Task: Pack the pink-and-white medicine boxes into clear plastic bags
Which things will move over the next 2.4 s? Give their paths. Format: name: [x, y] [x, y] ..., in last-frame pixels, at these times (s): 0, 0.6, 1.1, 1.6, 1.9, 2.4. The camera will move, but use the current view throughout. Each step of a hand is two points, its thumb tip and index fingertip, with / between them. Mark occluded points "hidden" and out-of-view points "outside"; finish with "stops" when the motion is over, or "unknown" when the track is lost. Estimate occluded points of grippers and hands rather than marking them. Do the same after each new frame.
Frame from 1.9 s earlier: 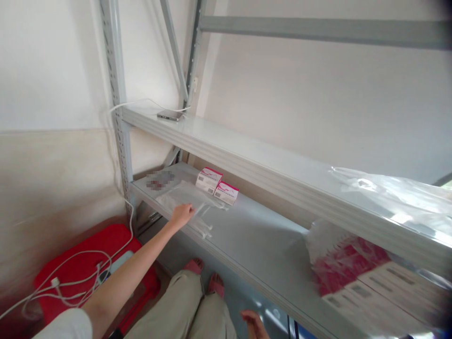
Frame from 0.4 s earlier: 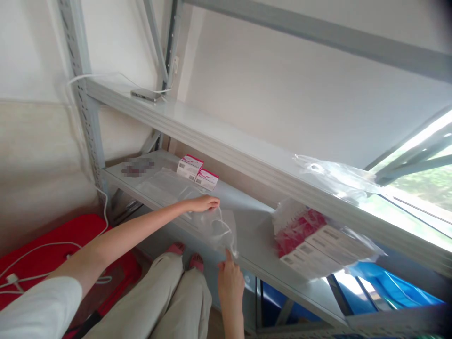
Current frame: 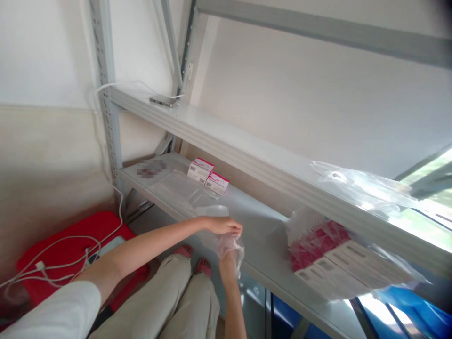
left hand: [239, 233]/[233, 237] [229, 218]/[223, 222] [232, 216]/[225, 220] [235, 223]/[228, 227] [238, 224]/[230, 228] [234, 224]/[225, 226]
right hand: [225, 237]/[220, 237] [230, 266]/[219, 265] [242, 260]/[237, 252] unknown

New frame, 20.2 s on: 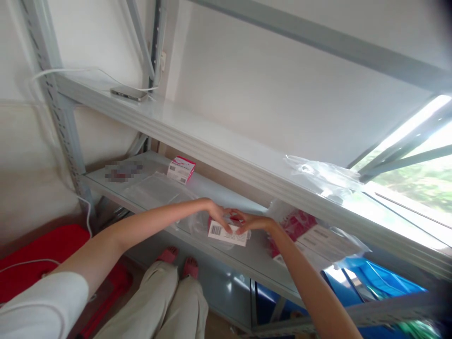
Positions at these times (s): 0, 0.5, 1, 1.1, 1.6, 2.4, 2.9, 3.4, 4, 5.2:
clear plastic bag: [205, 224] [205, 224] [205, 224] [205, 224] [221, 215] [224, 209] [224, 221] [220, 221] [219, 217] [224, 222]
pink-and-white medicine box: [228, 229] [222, 220] [219, 213] [218, 212] [217, 230] stops
right hand: [238, 234]/[226, 221] [228, 225]/[222, 207] [235, 226]/[232, 209] [238, 233]/[230, 214] [234, 231]/[226, 236] [251, 205]/[247, 208] [247, 215]/[245, 208] [233, 230]/[226, 231] [237, 226]/[234, 230] [238, 201]/[231, 200]

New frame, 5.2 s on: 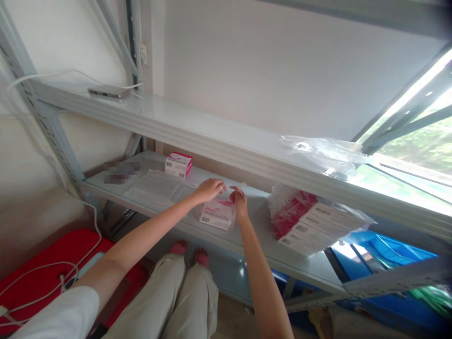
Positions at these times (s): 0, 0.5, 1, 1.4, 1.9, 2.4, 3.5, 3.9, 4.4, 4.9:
clear plastic bag: [218, 209] [215, 219] [217, 213] [217, 215] [217, 216] [215, 213] [217, 216] [218, 215] [221, 213] [256, 208]
pink-and-white medicine box: [218, 213] [218, 213] [218, 213] [218, 213] [218, 213] [218, 213] [218, 213] [218, 213] [219, 213] [255, 204]
left hand: [222, 186]/[224, 192] [230, 193]/[233, 194] [220, 198]/[224, 196] [225, 205]/[226, 192] [215, 204]/[218, 205] [219, 199]/[223, 197] [199, 202]/[204, 207] [199, 205]/[204, 202] [210, 225]/[210, 217] [243, 215]/[244, 209]
right hand: [236, 188]/[230, 189] [212, 201]/[212, 197] [227, 193]/[216, 198] [226, 192]/[221, 202] [220, 206]/[218, 208] [226, 201]/[220, 201] [237, 212]/[238, 215] [242, 217]/[239, 216] [230, 228]/[232, 225] [263, 218]/[267, 218]

